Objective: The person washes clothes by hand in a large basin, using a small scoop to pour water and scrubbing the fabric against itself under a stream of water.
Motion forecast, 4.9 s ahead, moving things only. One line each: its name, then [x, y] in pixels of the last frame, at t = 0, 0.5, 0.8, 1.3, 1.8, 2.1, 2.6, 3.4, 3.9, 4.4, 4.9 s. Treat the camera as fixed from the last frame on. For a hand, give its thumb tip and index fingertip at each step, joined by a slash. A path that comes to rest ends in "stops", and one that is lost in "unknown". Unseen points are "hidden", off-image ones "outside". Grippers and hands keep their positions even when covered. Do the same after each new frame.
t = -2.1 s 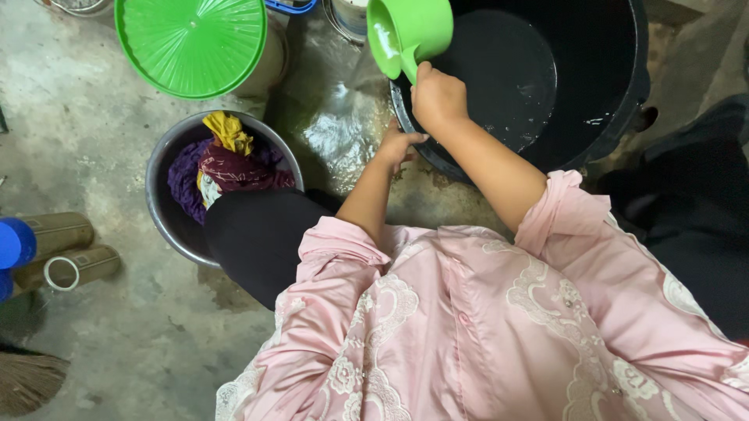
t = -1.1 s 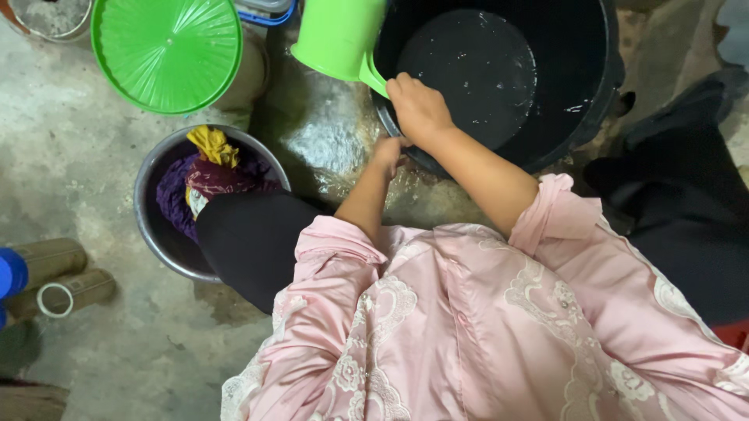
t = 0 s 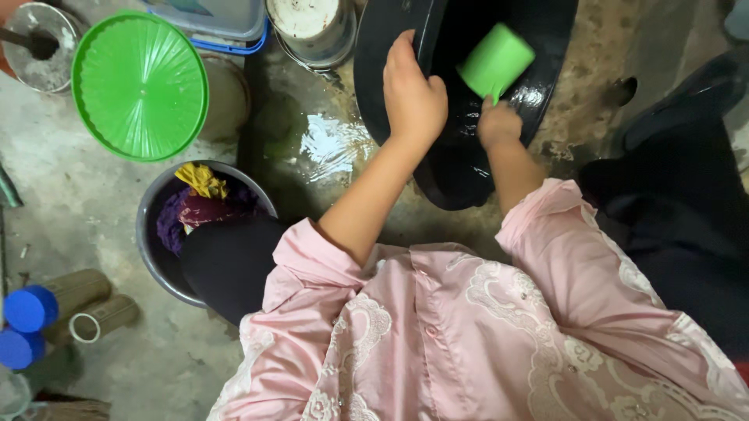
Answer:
green plastic scoop: [496, 62] [451, 107] [437, 62] [369, 89] [346, 63] [322, 57] [377, 35] [561, 113] [501, 93] [459, 73] [447, 73]
large black basin: [466, 82] [460, 97] [430, 98] [467, 86] [471, 84] [470, 79] [459, 77] [439, 78] [414, 60] [394, 24] [394, 7]
left hand: [426, 77]/[409, 32] [379, 63]/[355, 22] [347, 112]/[304, 97] [388, 151]/[375, 139] [388, 158]/[380, 142] [390, 154]/[385, 146] [389, 141]/[376, 138] [366, 32]/[360, 18] outside outside outside
right hand: [493, 111]/[493, 94] [483, 120]/[476, 113] [460, 110]/[461, 84] [389, 144]/[394, 112] [371, 131]/[365, 104] [363, 127]/[352, 99] [423, 101]/[417, 84] [539, 144]/[546, 140] [486, 124]/[494, 124] [450, 106]/[455, 89] [440, 107]/[445, 99]

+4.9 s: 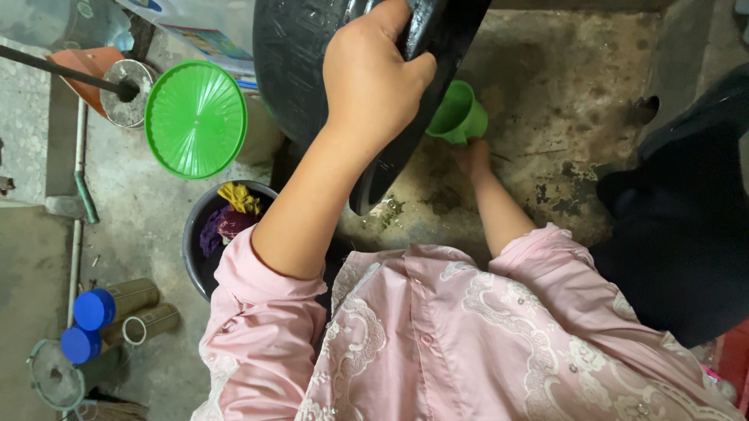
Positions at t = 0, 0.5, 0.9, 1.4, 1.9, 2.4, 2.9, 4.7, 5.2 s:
green plastic scoop: [458, 113] [476, 114] [595, 96] [528, 46] [467, 58] [430, 98] [379, 141] outside hidden
large black basin: [363, 76] [372, 71] [442, 68] [421, 89] [449, 93] [473, 75] stops
left hand: [420, 55]/[414, 30] [400, 41]/[391, 15] [411, 42]/[397, 52] [358, 128]/[330, 118] [401, 162]/[387, 152] [453, 177]/[454, 173] [364, 188]/[352, 177] [415, 91]/[395, 74] outside
right hand: [452, 145]/[457, 137] [470, 146]/[472, 142] [556, 130]/[560, 134] [512, 103]/[519, 106] [471, 114]/[477, 116] [449, 157]/[459, 148] [410, 192]/[415, 187] outside unknown

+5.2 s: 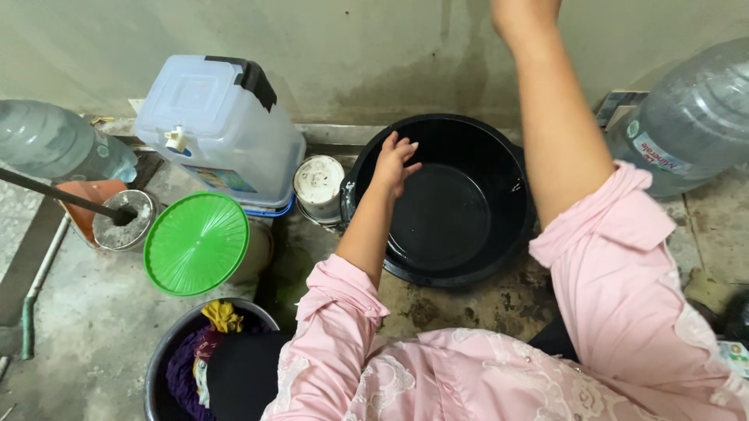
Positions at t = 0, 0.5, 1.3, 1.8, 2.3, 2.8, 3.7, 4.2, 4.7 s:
green plastic scoop: hidden hidden [433, 192] [429, 186] [466, 174] [485, 172] [600, 115] [672, 80] [671, 102]
left hand: [413, 146]/[395, 132] [411, 156]/[390, 145] [429, 112]/[436, 111] [430, 115]/[427, 121] [411, 239]/[398, 227] [416, 243]/[399, 226] [478, 151]/[463, 136] [485, 153]/[474, 142] [479, 164]/[466, 152]

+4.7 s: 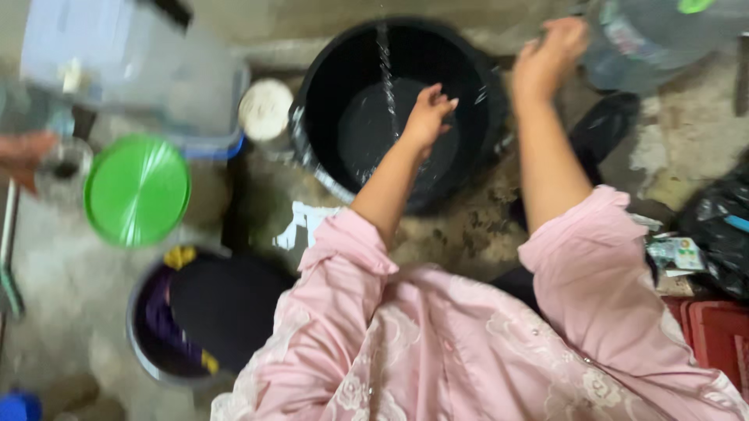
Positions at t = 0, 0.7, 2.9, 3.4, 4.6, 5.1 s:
small grey basin: [190, 316] [139, 339] [306, 212] [342, 162] [292, 218] [244, 275]
bundle of purple, maroon and yellow clothes: [164, 310] [184, 304] hidden [408, 139] stops
pastel blue and pink cloth: hidden [258, 317] hidden hidden [440, 154] [440, 154]
left hand: [453, 102]/[438, 86] [242, 254]/[235, 259] [355, 72]/[341, 70] [490, 65]/[466, 36] [253, 210]/[237, 216] [250, 221]/[233, 227]
right hand: [533, 47]/[546, 29] [285, 275]/[284, 257] [385, 208]/[386, 216] [380, 188]/[377, 189] [385, 189]/[391, 174] [316, 246]/[324, 237]

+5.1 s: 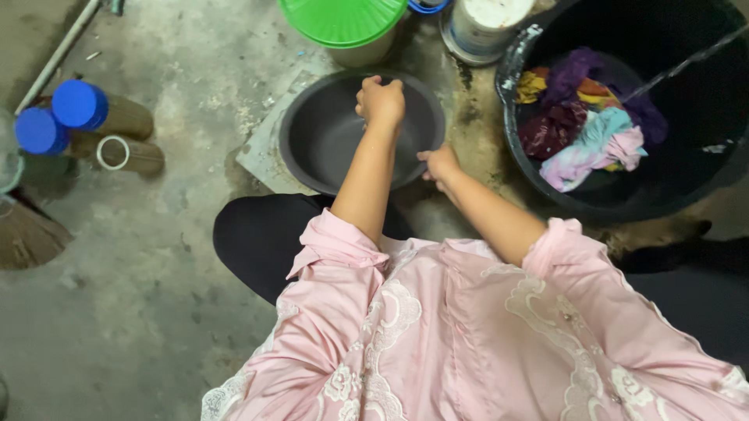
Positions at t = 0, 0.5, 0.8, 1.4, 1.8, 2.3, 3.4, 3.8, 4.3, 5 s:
large black basin: [626, 105] [626, 105] [626, 105] [626, 105] [637, 128] [664, 116] [672, 122] stops
small grey basin: [362, 131] [311, 129] [302, 124] stops
pastel blue and pink cloth: [597, 147] [597, 147] [597, 147] [597, 147] [597, 147] [602, 159] [733, 44] [665, 78] [655, 72] [655, 101]
left hand: [399, 84]/[375, 78] [329, 104]/[305, 105] [352, 107]/[331, 107] [443, 127]/[437, 117] [515, 188]/[516, 154] [509, 199]/[518, 160] [628, 78]/[624, 60] outside [630, 16]/[631, 43] outside/[702, 39]
right hand: [419, 153]/[429, 150] [371, 149]/[370, 148] [363, 139]/[361, 143] [479, 147]/[481, 136] [528, 192]/[539, 194] [545, 170]/[556, 169] outside [625, 114]/[653, 79] [710, 28]/[693, 23] [715, 20]/[705, 19]

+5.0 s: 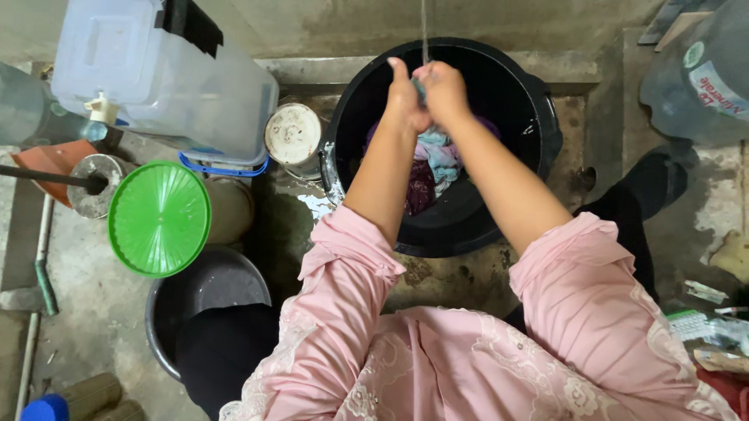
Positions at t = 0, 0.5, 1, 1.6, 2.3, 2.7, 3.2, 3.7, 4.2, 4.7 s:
pastel blue and pink cloth: [431, 131] [431, 134] [402, 123] [427, 145] [436, 138] [417, 114] [430, 139] [434, 149] [433, 155] [427, 154]
left hand: [397, 63]/[434, 73] [410, 80]/[423, 84] [389, 83]/[417, 93] [430, 96]/[436, 100] [422, 99]/[434, 99] [404, 100]/[423, 107] [422, 111]/[427, 113] [407, 105]/[418, 111] [385, 89]/[397, 101] [407, 105]/[415, 105]
right hand: [419, 68]/[416, 69] [429, 69]/[443, 74] [378, 129]/[387, 117] [420, 81]/[415, 83] [422, 86]/[421, 99] [392, 131]/[400, 127] [422, 101]/[417, 89] [409, 95]/[419, 96] [404, 99]/[406, 95] [410, 98]/[419, 100]

